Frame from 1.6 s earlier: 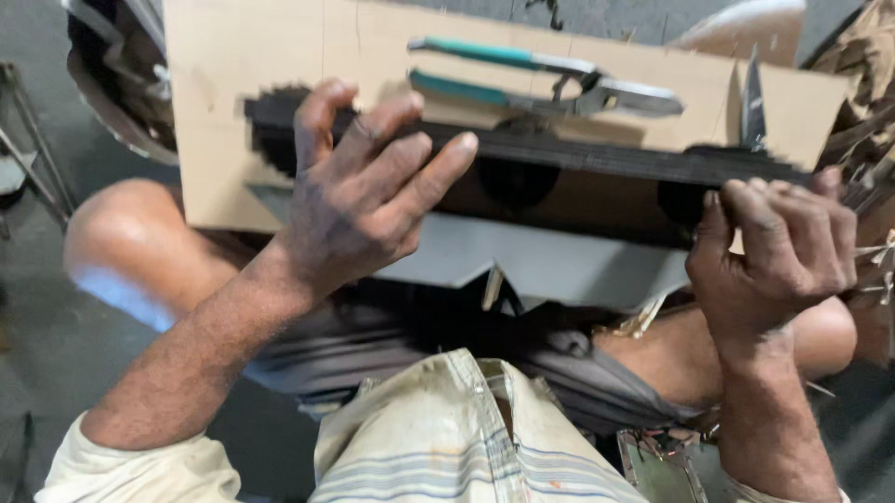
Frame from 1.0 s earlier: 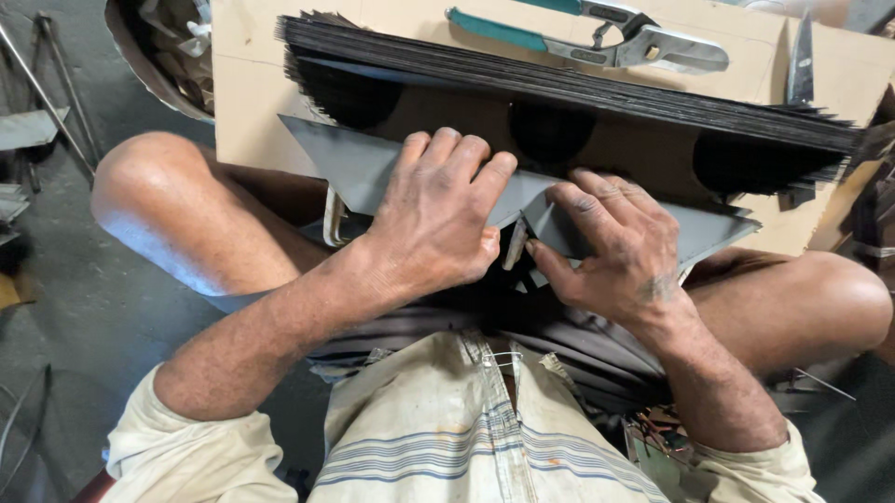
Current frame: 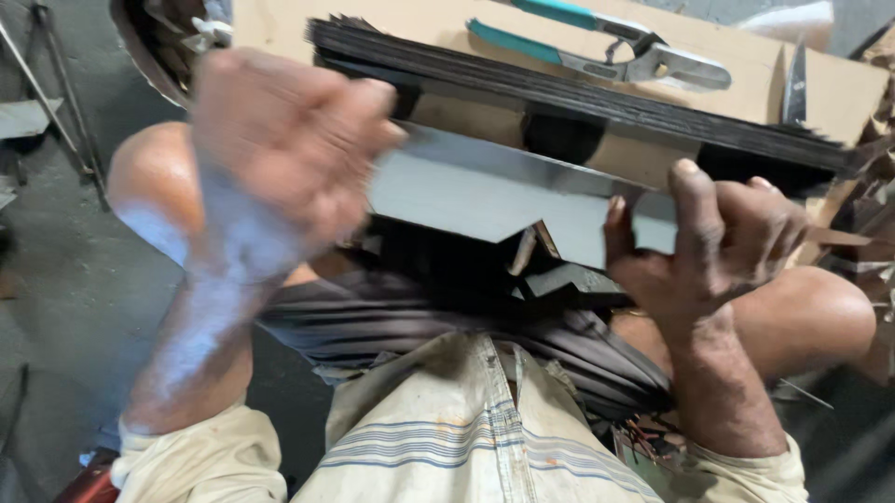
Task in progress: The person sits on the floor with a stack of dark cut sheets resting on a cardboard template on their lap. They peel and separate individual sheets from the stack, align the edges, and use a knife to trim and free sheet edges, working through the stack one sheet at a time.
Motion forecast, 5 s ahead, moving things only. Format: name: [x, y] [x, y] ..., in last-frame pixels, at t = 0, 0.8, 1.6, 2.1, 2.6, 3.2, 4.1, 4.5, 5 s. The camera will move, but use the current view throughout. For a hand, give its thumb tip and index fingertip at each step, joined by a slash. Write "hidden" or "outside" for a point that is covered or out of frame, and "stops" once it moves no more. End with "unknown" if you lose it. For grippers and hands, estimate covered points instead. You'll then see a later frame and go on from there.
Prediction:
notched gray metal sheet: [538, 196] [406, 44] [399, 26] [388, 38] [380, 48] [372, 58] [527, 100] [544, 98] [546, 101]
left hand: [406, 150]/[400, 95] [335, 117]/[215, 3] [333, 100]/[269, 14] [327, 93]/[279, 49] [332, 92]/[290, 89] [335, 114]/[312, 83] [233, 24]/[269, 43] [281, 48]/[267, 44] [303, 43]/[274, 36]
right hand: [624, 204]/[675, 174] [458, 89]/[442, 42] [452, 80]/[431, 15] [451, 83]/[427, 18] [442, 88]/[414, 17] [419, 79]/[386, 17] [647, 159]/[671, 124] [665, 136]/[692, 104] [661, 145]/[678, 115]

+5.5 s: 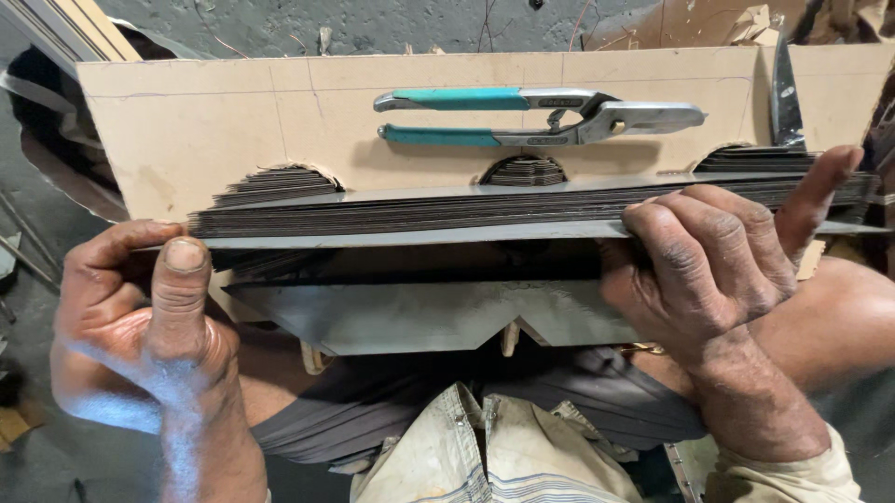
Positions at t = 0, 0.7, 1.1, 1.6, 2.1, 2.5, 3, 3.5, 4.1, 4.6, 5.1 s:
notched gray metal sheet: [482, 233] [490, 227] [497, 227] [497, 231] [490, 230] [505, 230] [568, 231] [561, 232] [580, 220] [577, 220] [566, 225]
steel knife: [785, 102] [785, 102] [785, 102] [785, 102] [785, 102] [785, 102] [785, 102] [756, 172] [722, 258] [706, 253] [675, 280]
left hand: [184, 240]/[159, 233] [185, 243]/[163, 238] [186, 239]/[166, 237] [187, 243]/[162, 236] [185, 244]/[161, 240] [183, 249]/[153, 236] [313, 299]/[251, 263] [486, 236]/[517, 222] [472, 224]/[513, 196] [472, 222]/[513, 200] [471, 228]/[514, 208]
right hand: [642, 235]/[642, 213] [636, 227]/[638, 195] [639, 230]/[642, 190] [623, 226]/[632, 199] [635, 231]/[638, 202] [615, 224]/[635, 198] [808, 215]/[838, 187] [717, 337]/[723, 312] [738, 325]/[725, 286] [742, 339]/[717, 291] [751, 356]/[705, 309]

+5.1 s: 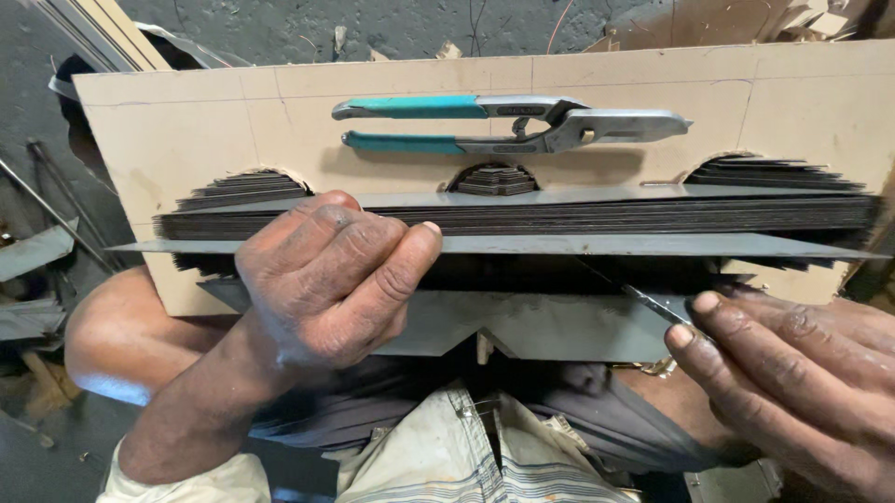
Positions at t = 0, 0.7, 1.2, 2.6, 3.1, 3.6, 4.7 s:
notched gray metal sheet: [496, 245] [486, 245] [487, 249] [479, 232] hidden hidden hidden
notched gray metal sheet: [487, 314] [487, 314] [487, 314] [487, 314] [483, 299] [480, 299] [572, 327]
steel knife: [649, 302] [742, 183] [806, 101] stops
left hand: [401, 243]/[431, 228] [409, 246]/[434, 230] [242, 268]/[186, 256] [268, 251]/[233, 252] [459, 388]/[447, 313] [443, 364]/[449, 299] [571, 345]/[626, 307]
right hand: [727, 391]/[677, 336] [705, 363]/[677, 314] [825, 233]/[831, 188] [731, 244]/[713, 224] [506, 365]/[502, 328] [508, 365]/[483, 298] [782, 346]/[813, 353]

